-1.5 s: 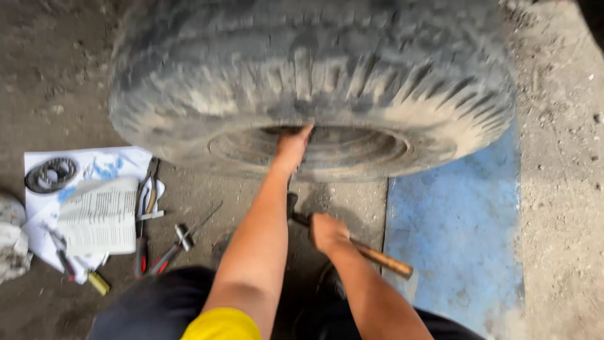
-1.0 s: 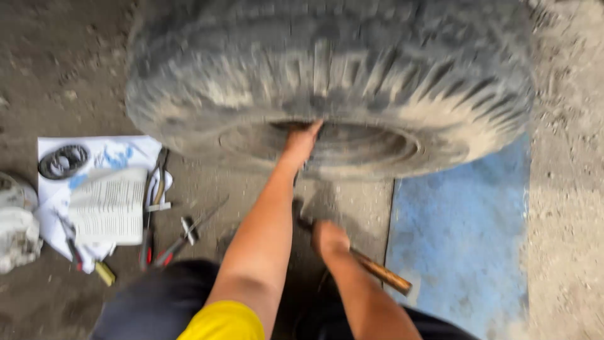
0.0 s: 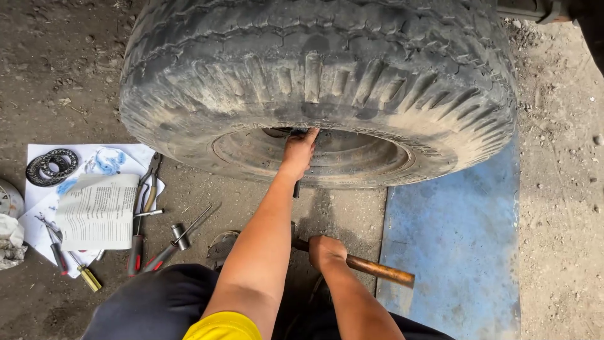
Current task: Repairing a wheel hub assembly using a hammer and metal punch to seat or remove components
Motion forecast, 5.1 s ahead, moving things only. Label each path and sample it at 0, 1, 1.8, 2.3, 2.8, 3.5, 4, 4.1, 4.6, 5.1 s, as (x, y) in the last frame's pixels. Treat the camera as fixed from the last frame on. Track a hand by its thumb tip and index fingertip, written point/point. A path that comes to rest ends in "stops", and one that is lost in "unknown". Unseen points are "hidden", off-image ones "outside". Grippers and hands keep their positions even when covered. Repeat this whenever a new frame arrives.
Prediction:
ball-peen hammer with orange wooden handle: (349, 261) (344, 269) (349, 268) (363, 251) (356, 264) (351, 264) (361, 271) (357, 272) (431, 258) (469, 289)
long steel punch: (298, 166) (294, 166) (298, 169) (296, 170) (299, 168) (301, 163) (299, 171) (298, 173) (309, 172) (215, 194)
left hand: (317, 126)/(312, 151) (314, 124)/(309, 151) (315, 126)/(311, 151) (317, 130)/(311, 153) (316, 126)/(311, 151) (320, 123)/(315, 149) (316, 128)/(313, 153) (320, 134)/(314, 158) (326, 162)/(312, 172) (230, 201)/(210, 212)
right hand: (325, 250)/(322, 252) (309, 262)/(313, 264) (315, 254)/(317, 257) (337, 230)/(338, 233) (328, 244)/(327, 248) (316, 265)/(320, 269) (326, 266)/(327, 264) (324, 268)/(326, 263) (371, 257)/(369, 254) (400, 283)/(398, 277)

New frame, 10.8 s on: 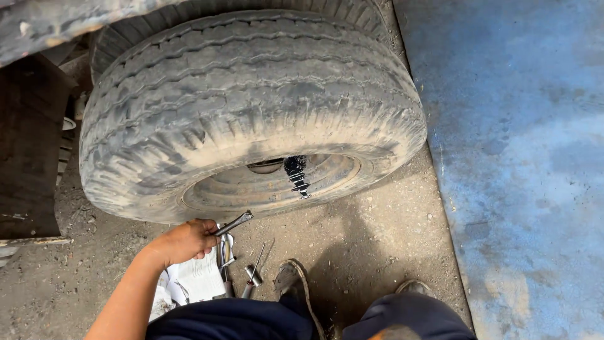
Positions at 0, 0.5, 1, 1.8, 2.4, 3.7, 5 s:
ball-peen hammer with orange wooden handle: hidden hidden (339, 326) outside outside outside outside
long steel punch: (215, 233) (219, 230) (231, 232) (265, 198) (269, 194) (263, 199) (114, 338)
left hand: (217, 241)/(210, 246) (221, 239)/(215, 243) (243, 207)/(247, 215) (246, 172)/(254, 177) (251, 170)/(263, 174) (251, 178)/(263, 181) outside/(146, 338)

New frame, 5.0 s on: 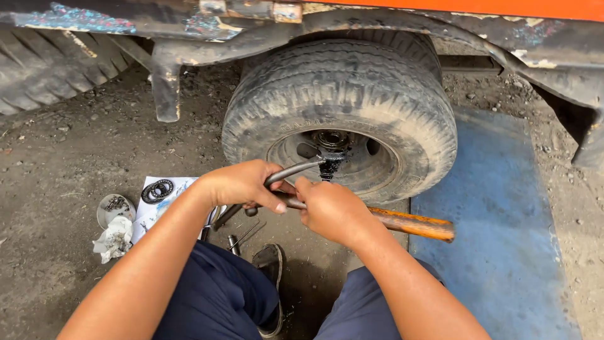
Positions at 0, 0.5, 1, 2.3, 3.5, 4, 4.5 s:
ball-peen hammer with orange wooden handle: (354, 213) (247, 170) (169, 163) (192, 165) (207, 158) (230, 153) (281, 151)
long steel punch: (260, 185) (207, 179) (136, 186) (167, 183) (181, 177) (197, 174) (246, 165)
left hand: (289, 210)/(279, 196) (213, 206)/(209, 192) (153, 210)/(143, 205) (183, 204)/(169, 198) (192, 200)/(181, 193) (213, 197)/(204, 189) (251, 189)/(249, 180)
right hand: (304, 218)/(307, 203) (320, 151)/(315, 143) (264, 78)/(277, 77) (419, 105)/(429, 104) (442, 135)/(464, 127) (420, 150)/(451, 123) (394, 147)/(424, 114)

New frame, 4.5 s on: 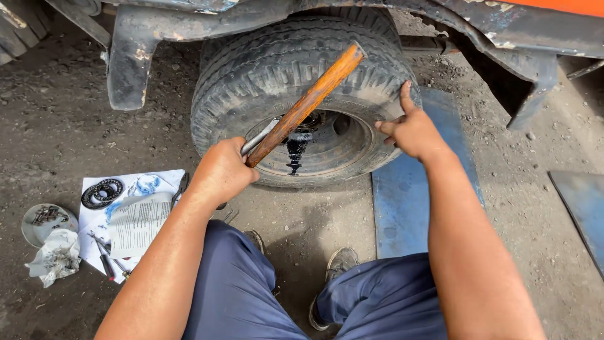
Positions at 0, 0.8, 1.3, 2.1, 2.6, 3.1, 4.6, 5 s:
ball-peen hammer with orange wooden handle: (278, 134) (315, 196) (417, 173) (444, 164) (424, 168) (424, 170) (363, 169) (363, 172)
long steel punch: (243, 151) (257, 189) (267, 139) (301, 164) (299, 164) (305, 159) (316, 131) (319, 128)
left hand: (252, 175)/(247, 167) (278, 192)/(271, 195) (293, 137)/(273, 155) (301, 143)/(306, 146) (295, 142)/(295, 147) (300, 143)/(307, 143) (306, 128)/(304, 124) (307, 126)/(309, 122)
right hand: (381, 124)/(403, 92) (301, 203)/(309, 190) (393, 179)/(402, 172) (421, 155)/(419, 167) (401, 163)/(408, 171) (402, 166)/(406, 175) (358, 174)/(369, 186) (353, 174)/(362, 185)

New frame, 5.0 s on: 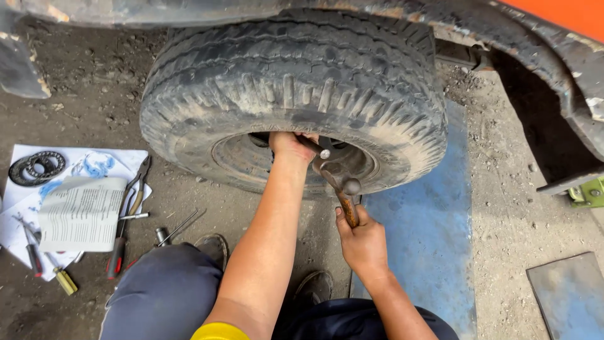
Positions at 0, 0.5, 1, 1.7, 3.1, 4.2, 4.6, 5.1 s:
ball-peen hammer with orange wooden handle: (351, 213) (351, 232) (369, 234) (395, 232) (354, 227) (381, 228) (378, 231) (451, 277)
long steel punch: (308, 144) (306, 160) (308, 154) (307, 147) (309, 152) (298, 167) (306, 154) (305, 150)
left hand: (294, 138)/(296, 135) (295, 144)/(296, 138) (293, 133)/(291, 133) (293, 130)/(291, 132) (295, 135)/(293, 131) (289, 146)/(289, 147) (292, 139)/(290, 135) (292, 133)/(291, 129)
right hand: (339, 215)/(347, 230) (338, 230)/(343, 234) (352, 223)/(362, 246) (379, 220)/(379, 238) (336, 222)/(342, 241) (358, 220)/(360, 238) (356, 224)/(358, 246) (408, 241)/(403, 254)

